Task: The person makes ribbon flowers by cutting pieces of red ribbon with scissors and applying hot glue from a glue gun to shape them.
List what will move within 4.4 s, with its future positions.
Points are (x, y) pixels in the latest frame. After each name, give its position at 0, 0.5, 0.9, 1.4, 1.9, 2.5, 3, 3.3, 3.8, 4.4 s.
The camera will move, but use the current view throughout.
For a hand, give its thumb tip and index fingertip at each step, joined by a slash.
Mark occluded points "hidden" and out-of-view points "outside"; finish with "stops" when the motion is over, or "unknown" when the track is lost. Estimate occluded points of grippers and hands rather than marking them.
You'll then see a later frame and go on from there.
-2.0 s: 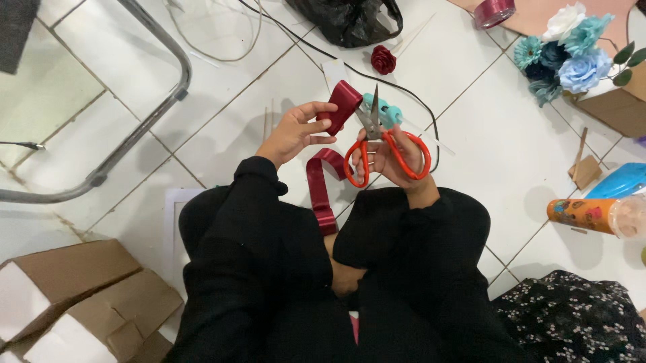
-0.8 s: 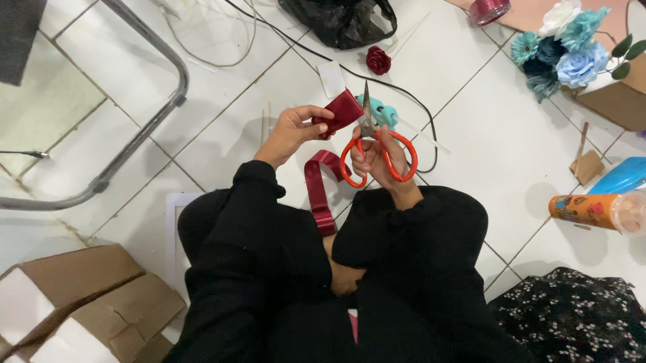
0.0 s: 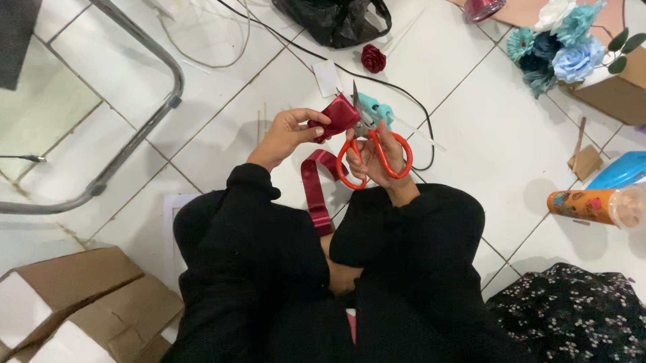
orange-handled scissors: (367, 143) (368, 145) (368, 145) (376, 137) (359, 147) (368, 140) (357, 146) (353, 143) (359, 153) (355, 147)
stack of red ribbon pieces: (335, 117) (336, 120) (338, 120) (333, 125) (331, 152) (345, 120) (339, 122) (334, 122) (315, 113) (322, 120)
left hand: (325, 133)/(330, 119) (326, 134)/(330, 122) (328, 134)/(333, 120) (322, 137)/(329, 124) (318, 156)/(333, 154) (346, 131)/(351, 124) (338, 134)/(348, 131) (334, 123)/(345, 120) (307, 112)/(313, 119) (314, 122)/(318, 129)
right hand: (387, 120)/(346, 141) (384, 126)/(354, 156) (381, 124)/(362, 160) (396, 104)/(373, 153) (338, 158)/(346, 135) (348, 133)/(368, 121) (341, 138)/(361, 128) (335, 138)/(352, 128) (363, 137)/(336, 154) (361, 128)/(331, 147)

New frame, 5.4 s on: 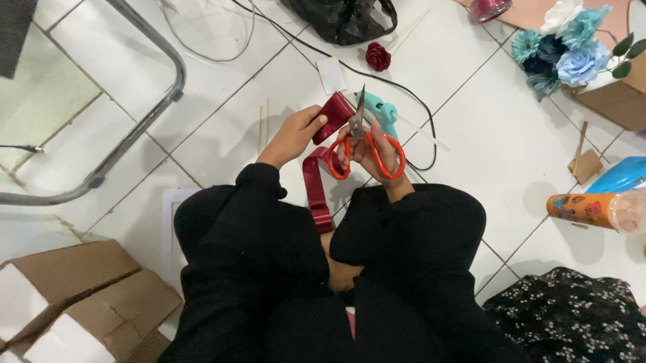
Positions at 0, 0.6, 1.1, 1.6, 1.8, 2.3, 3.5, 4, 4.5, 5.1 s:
left hand: (325, 118)/(326, 129) (320, 111)/(327, 116) (325, 112)/(330, 115) (325, 115)/(331, 119) (328, 121)/(331, 128) (328, 120)/(330, 130) (317, 116)/(317, 127) (323, 124)/(324, 133) stops
right hand: (379, 120)/(337, 134) (378, 123)/(336, 144) (383, 125)/(338, 149) (379, 123)/(339, 145) (380, 121)/(341, 143) (387, 122)/(342, 139) (362, 129)/(339, 147) (373, 124)/(335, 131) (369, 129)/(343, 151) (368, 120)/(348, 135)

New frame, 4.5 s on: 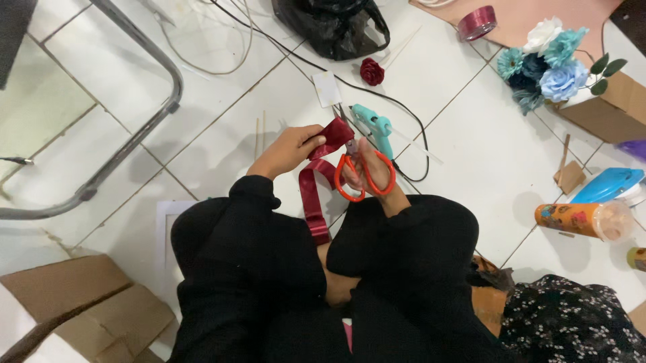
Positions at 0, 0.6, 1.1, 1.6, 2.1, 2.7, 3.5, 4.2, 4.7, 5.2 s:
orange-handled scissors: (357, 158) (357, 155) (353, 158) (340, 179) stops
stack of red ribbon pieces: (331, 138) (328, 137) (311, 126) (322, 131) (330, 147) (332, 152) (321, 144) (329, 151) (331, 151) (329, 160)
left hand: (323, 140)/(324, 146) (319, 139)/(323, 144) (303, 128)/(306, 135) (320, 137)/(326, 138) (331, 147)/(340, 142) (339, 140)/(344, 148) (324, 123)/(348, 135) (322, 126)/(348, 146) (328, 124)/(344, 157) (327, 131)/(334, 171)
right hand: (366, 142)/(340, 164) (365, 133)/(345, 148) (339, 152)/(342, 153) (338, 154)/(340, 149) (337, 145)/(340, 132) (334, 147)/(344, 127) (360, 140)/(366, 118) (316, 179)/(335, 122) (317, 180)/(348, 116) (340, 158)/(341, 127)

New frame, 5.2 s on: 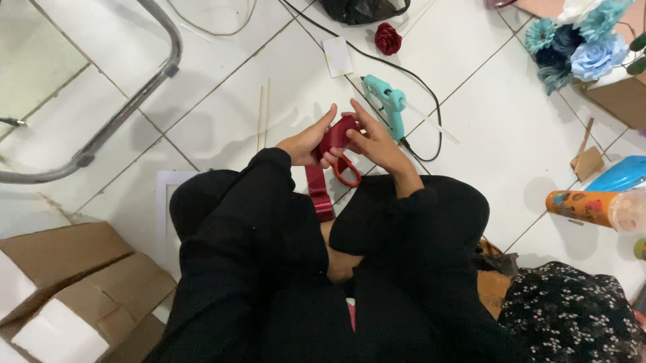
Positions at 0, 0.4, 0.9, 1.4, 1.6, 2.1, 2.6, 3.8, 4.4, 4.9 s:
orange-handled scissors: (348, 161) (348, 161) (348, 161) (348, 161) (348, 161) (348, 161) (348, 161) (344, 154) (323, 135) (232, 107)
stack of red ribbon pieces: (338, 135) (348, 128) (347, 122) (346, 127) (348, 127) (341, 118) (338, 122) (304, 120) (309, 112) (309, 112)
red ribbon roll with loose tail: (319, 194) (319, 194) (314, 198) (304, 124) (306, 120) (284, 62) (275, 35) (284, 42) stops
left hand: (337, 103)/(342, 147) (314, 110)/(312, 135) (332, 204)/(313, 170) (291, 117)/(290, 100) (296, 106)/(304, 95) (274, 17)/outside (285, 62)/(273, 38) (295, 119)/(293, 109) (336, 136)/(332, 136) (225, 105)/(227, 106)
right hand: (349, 133)/(352, 99) (354, 126)/(355, 118) (358, 123)/(360, 117) (355, 127)/(358, 122) (356, 128)/(359, 122) (355, 122)/(355, 120) (353, 125)/(352, 121) (332, 179)/(357, 138) (320, 148)/(332, 122) (330, 126)/(332, 117)

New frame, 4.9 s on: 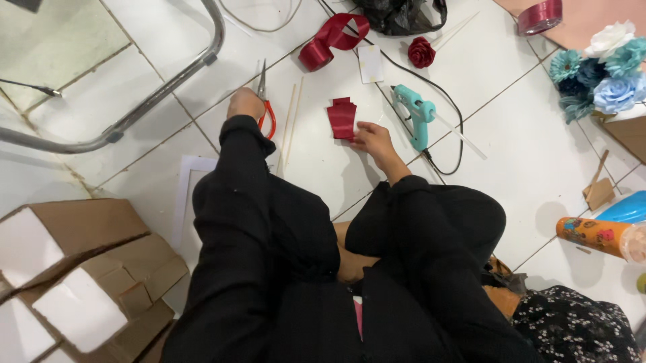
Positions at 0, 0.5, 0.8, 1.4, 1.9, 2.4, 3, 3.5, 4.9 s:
stack of red ribbon pieces: (342, 119) (331, 99) (331, 98) (338, 95) (331, 98) stops
single red ribbon piece: hidden hidden hidden (340, 110) (362, 131) (358, 138) stops
teal hot glue gun: (418, 110) (418, 110) (418, 110) (418, 110) (419, 111) (413, 118) (396, 122) (396, 121) (416, 117)
thin wooden skewer: (294, 125) (294, 125) (301, 113) (303, 123) stops
left hand: (255, 102)/(256, 103) (294, 108)/(294, 106) (304, 116)/(306, 111) (337, 116)/(340, 112) (360, 142)/(367, 133) (355, 147)/(358, 139) (351, 148)/(359, 139) (352, 148)/(360, 138) (354, 150)/(354, 137)
right hand: (356, 132)/(358, 124) (332, 109)/(342, 110) (336, 104)/(345, 103) (363, 124)/(362, 126) (413, 136)/(438, 125) (393, 123)/(398, 130) (379, 128)/(392, 144) (381, 128)/(394, 145) (366, 132)/(368, 125)

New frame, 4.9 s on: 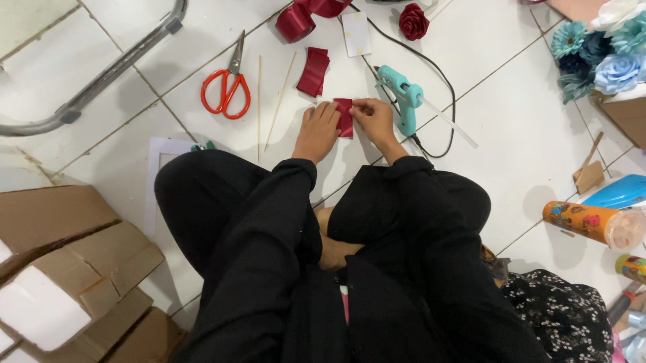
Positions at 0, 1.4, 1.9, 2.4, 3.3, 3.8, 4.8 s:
left hand: (338, 130)/(338, 116) (339, 131)/(335, 117) (338, 132)/(340, 113) (339, 133)/(343, 110) (339, 129)/(343, 105) (339, 128)/(339, 111) (345, 122)/(351, 105)
right hand: (352, 110)/(354, 102) (348, 115)/(345, 114) (348, 120)/(346, 115) (349, 124)/(345, 118) (383, 132)/(387, 132) (401, 129)/(421, 124) (399, 125)/(391, 115)

